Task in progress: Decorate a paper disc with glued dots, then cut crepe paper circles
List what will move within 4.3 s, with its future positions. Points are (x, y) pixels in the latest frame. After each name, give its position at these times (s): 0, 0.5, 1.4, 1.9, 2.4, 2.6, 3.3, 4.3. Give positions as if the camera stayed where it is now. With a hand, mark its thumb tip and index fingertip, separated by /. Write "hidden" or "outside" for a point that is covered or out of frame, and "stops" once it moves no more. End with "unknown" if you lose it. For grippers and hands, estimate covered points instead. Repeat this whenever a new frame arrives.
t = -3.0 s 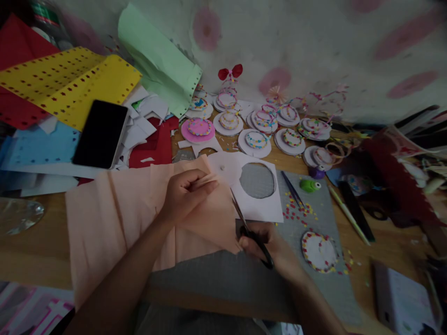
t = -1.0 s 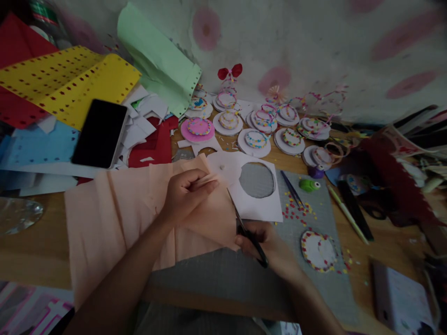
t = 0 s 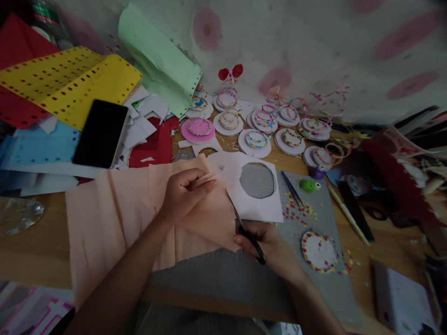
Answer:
left hand: (214, 181)/(205, 191) (218, 186)/(207, 195) (216, 183)/(207, 193) (216, 183)/(206, 195) (216, 184)/(211, 192) (216, 183)/(210, 193) (218, 184)/(211, 194) (214, 183)/(215, 181)

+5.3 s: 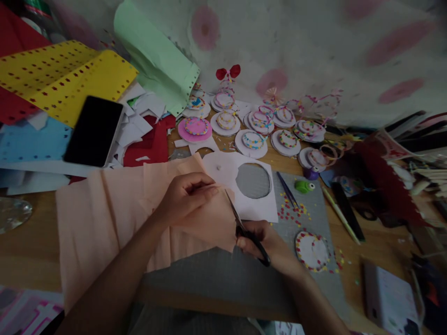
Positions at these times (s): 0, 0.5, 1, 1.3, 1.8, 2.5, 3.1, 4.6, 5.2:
black-handled scissors: (240, 223) (238, 222) (265, 258) (333, 278) (356, 318) (296, 267) (236, 320) hidden hidden
peach crepe paper sheet: (145, 216) (145, 215) (136, 225) (120, 262) (117, 317) (143, 240) (145, 229) hidden (149, 234)
left hand: (217, 190)/(216, 192) (216, 188)/(216, 190) (218, 202)/(222, 206) (257, 267)/(256, 274) outside (219, 251)/(219, 237) (212, 238)/(225, 240) unknown
right hand: (235, 241)/(245, 250) (233, 239)/(248, 250) (264, 285)/(266, 284) (280, 297)/(283, 276) (301, 334)/(291, 296) (251, 272)/(258, 259) outside unknown

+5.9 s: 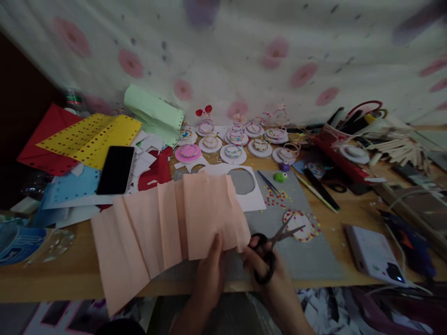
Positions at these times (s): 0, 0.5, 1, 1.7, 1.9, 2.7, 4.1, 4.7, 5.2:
black-handled scissors: (273, 242) (265, 229) (280, 245) (243, 229) (256, 245) (223, 291) (226, 282) stops
peach crepe paper sheet: (168, 225) (166, 228) (176, 220) (170, 223) (171, 223) (174, 223) stops
left hand: (219, 232)/(224, 232) (218, 244)/(212, 239) (211, 236)/(214, 228) (190, 236)/(200, 232) (188, 237)/(200, 227) (191, 236)/(210, 227) (197, 240)/(213, 237) (198, 240)/(212, 233) (201, 242)/(213, 234)
right hand: (246, 244)/(252, 247) (235, 236)/(241, 237) (241, 243)/(254, 249) (220, 237)/(229, 244) (236, 261)/(236, 276) (214, 320)/(212, 333) (211, 301)/(233, 316) (210, 303)/(238, 317) (214, 298)/(239, 313)

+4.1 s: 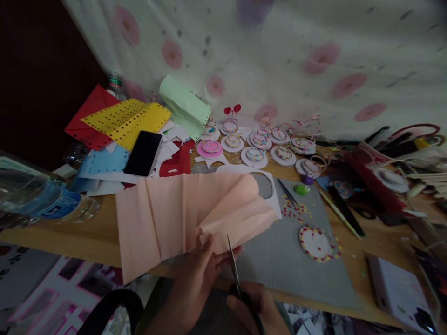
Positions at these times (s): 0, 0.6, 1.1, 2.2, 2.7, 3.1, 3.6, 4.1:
black-handled scissors: (237, 279) (236, 280) (238, 278) (294, 262) (283, 238) (282, 262) (279, 304) (276, 294)
left hand: (215, 232)/(229, 233) (216, 232)/(229, 229) (218, 235)/(230, 230) (215, 235)/(220, 250) (224, 256)/(221, 261) (218, 256)/(217, 271) (223, 276)/(214, 301) (231, 292)/(220, 314)
right hand: (223, 293)/(240, 313) (222, 295)/(244, 315) (226, 291)/(245, 312) (268, 277)/(266, 283) (259, 243)/(262, 252) unknown

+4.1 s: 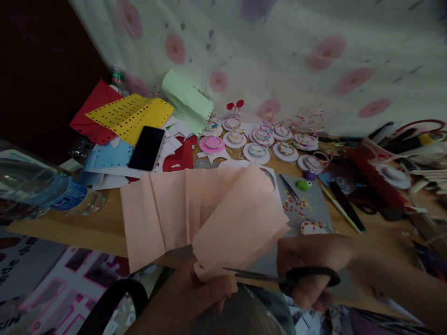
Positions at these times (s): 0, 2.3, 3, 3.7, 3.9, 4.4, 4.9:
black-handled scissors: (278, 280) hidden (284, 277) (276, 276) (276, 275) (274, 272) (268, 277)
left hand: (234, 278)/(224, 298) (230, 244)/(222, 269) (238, 268)/(231, 284) (242, 279)/(238, 292) (242, 282)/(237, 289) (242, 280)/(234, 282) (242, 283)/(235, 285)

